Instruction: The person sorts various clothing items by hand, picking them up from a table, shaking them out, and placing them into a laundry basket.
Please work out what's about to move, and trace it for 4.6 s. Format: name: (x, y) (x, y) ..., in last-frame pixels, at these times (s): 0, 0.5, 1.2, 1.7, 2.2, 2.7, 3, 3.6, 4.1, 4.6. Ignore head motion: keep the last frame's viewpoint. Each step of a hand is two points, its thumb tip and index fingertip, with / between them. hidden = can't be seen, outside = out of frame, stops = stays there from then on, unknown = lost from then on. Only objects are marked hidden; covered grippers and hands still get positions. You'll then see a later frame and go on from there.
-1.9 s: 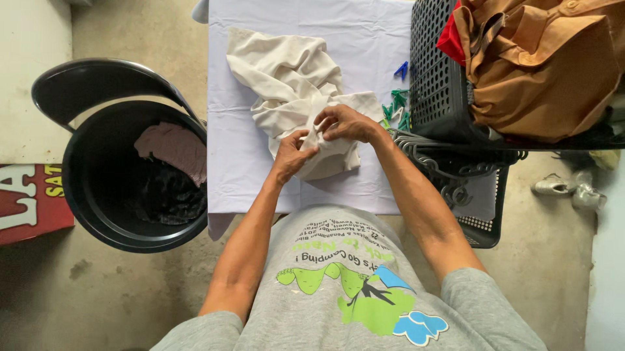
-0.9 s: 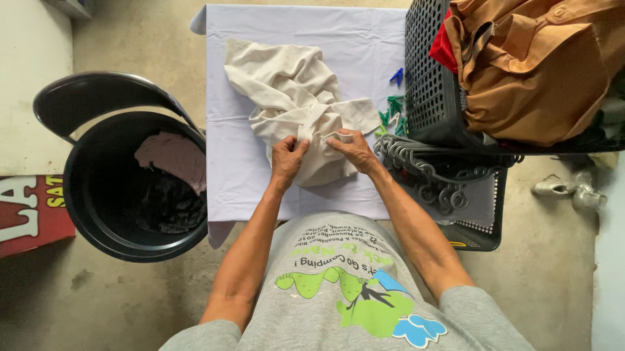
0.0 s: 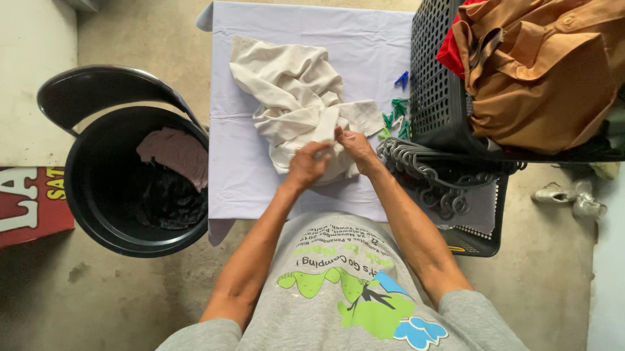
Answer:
off-white collared shirt: (303, 107) (307, 104) (307, 107) (299, 117) (298, 116) (299, 109) (299, 107) (279, 105) (283, 63) (297, 78)
left hand: (328, 155)/(328, 144) (309, 144)/(307, 144) (290, 132)/(287, 121) (248, 130)/(240, 127) (238, 144)/(237, 155) (299, 172)/(291, 134) (289, 165)/(294, 157) (190, 104)/(184, 92) (176, 37)/(173, 30) (219, 37)/(220, 24)
right hand: (336, 132)/(332, 142) (348, 160)/(337, 153) (345, 193)/(338, 185) (325, 199)/(320, 176) (346, 174)/(342, 167) (324, 156)/(321, 147) (314, 174)/(312, 143) (370, 66)/(366, 58) (406, 20)/outside (381, 44)/(382, 28)

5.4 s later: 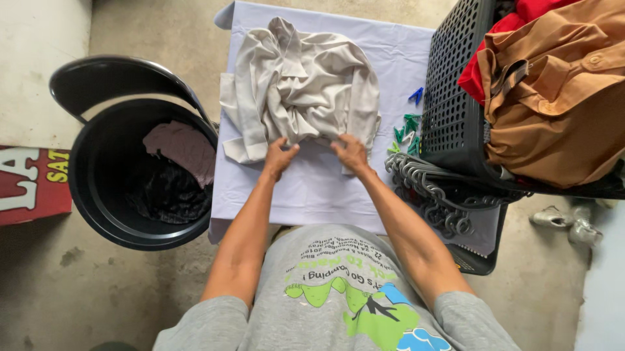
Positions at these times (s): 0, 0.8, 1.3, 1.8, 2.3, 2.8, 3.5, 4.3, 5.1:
off-white collared shirt: (303, 90) (309, 115) (307, 113) (306, 116) (309, 115) (310, 119) (314, 134) (289, 145) (328, 170)
left hand: (297, 147)/(286, 137) (269, 180)/(264, 178) (284, 186)/(277, 181) (320, 166)/(309, 169) (302, 156)/(303, 156) (312, 169)/(316, 170) (315, 193)/(313, 188) (315, 166)/(289, 136) (306, 161)/(293, 140)
right hand: (333, 146)/(340, 135) (348, 153)/(346, 148) (360, 153)/(361, 150) (346, 157)/(342, 160) (353, 152)/(350, 153) (350, 144)/(355, 140) (321, 165)/(351, 144) (330, 176)/(317, 168) (358, 159)/(329, 160)

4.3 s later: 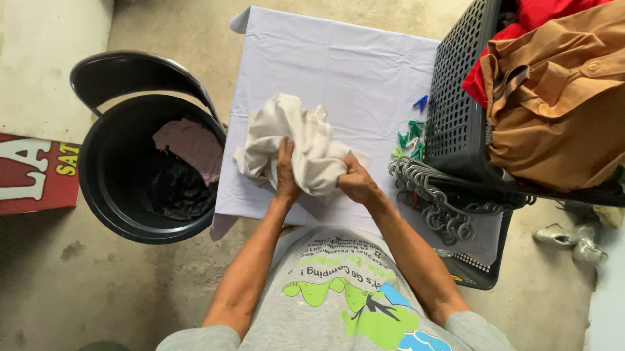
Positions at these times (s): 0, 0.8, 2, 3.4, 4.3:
off-white collared shirt: (296, 146) (354, 173) (454, 137) (610, 17) outside
left hand: (320, 168)/(296, 137) (311, 161)/(300, 140) (356, 157)/(343, 122) (523, 40)/(511, 11) (496, 59)/(513, 9)
right hand: (334, 178)/(322, 170) (363, 162)/(333, 162) (425, 165)/(410, 150) (543, 4)/outside (535, 34)/(552, 18)

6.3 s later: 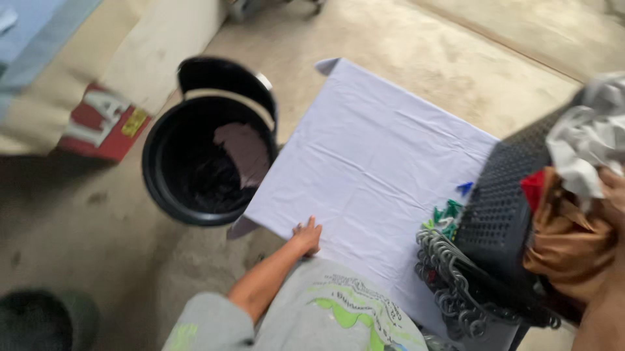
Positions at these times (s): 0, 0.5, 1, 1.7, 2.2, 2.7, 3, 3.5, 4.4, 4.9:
left hand: (316, 248)/(318, 229) (322, 226)/(325, 214) (320, 202)/(322, 187) (330, 190)/(334, 178) (335, 197)/(333, 183) (326, 190)/(325, 191) (279, 184)/(280, 187) (237, 197)/(215, 187) (246, 192)/(220, 179) (237, 190)/(216, 177)

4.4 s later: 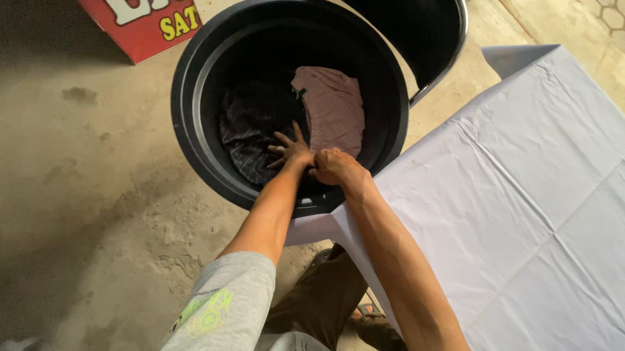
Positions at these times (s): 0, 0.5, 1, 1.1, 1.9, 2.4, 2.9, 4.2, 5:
pink elastic-waist pants: (331, 109) (329, 108) (345, 74) (367, 78) outside outside outside outside (481, 153)
black striped garment: (262, 125) (261, 120) (305, 116) (310, 119) (523, 171) (503, 194) (495, 178) (488, 184) (551, 247)
left hand: (320, 160)/(293, 120) (307, 150)/(288, 116) (309, 102)/(292, 71) (334, 97)/(319, 63) outside (615, 303)/(612, 253) (504, 263)/(518, 223) (452, 160)/(447, 153) (502, 209)/(519, 184)
right hand: (311, 173)/(316, 167) (331, 134)/(334, 136) (399, 97)/(371, 105) (406, 95)/(375, 100) outside outside (576, 274)/(612, 269) (446, 223)/(504, 186) outside

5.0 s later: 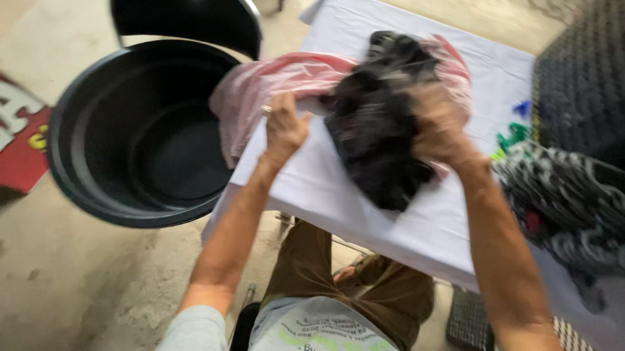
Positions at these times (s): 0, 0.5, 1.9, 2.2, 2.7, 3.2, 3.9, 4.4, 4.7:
pink elastic-waist pants: (288, 88) (430, 107) (391, 100) (398, 101) (410, 68) outside outside outside outside
left hand: (309, 111)/(292, 88) (265, 92)/(261, 68) (345, 130)/(331, 110) (363, 138)/(363, 116) (352, 156)/(356, 129) (353, 134)/(356, 118) (343, 159)/(346, 123) (369, 136)/(356, 99) (370, 134)/(355, 107)
right hand: (407, 129)/(402, 99) (357, 189)/(375, 156) (355, 190)/(370, 162) (354, 189)/(370, 161) (359, 179)/(374, 154) (364, 164)/(378, 142) (400, 153)/(399, 136) (434, 103)/(435, 105) (419, 89)/(420, 89)

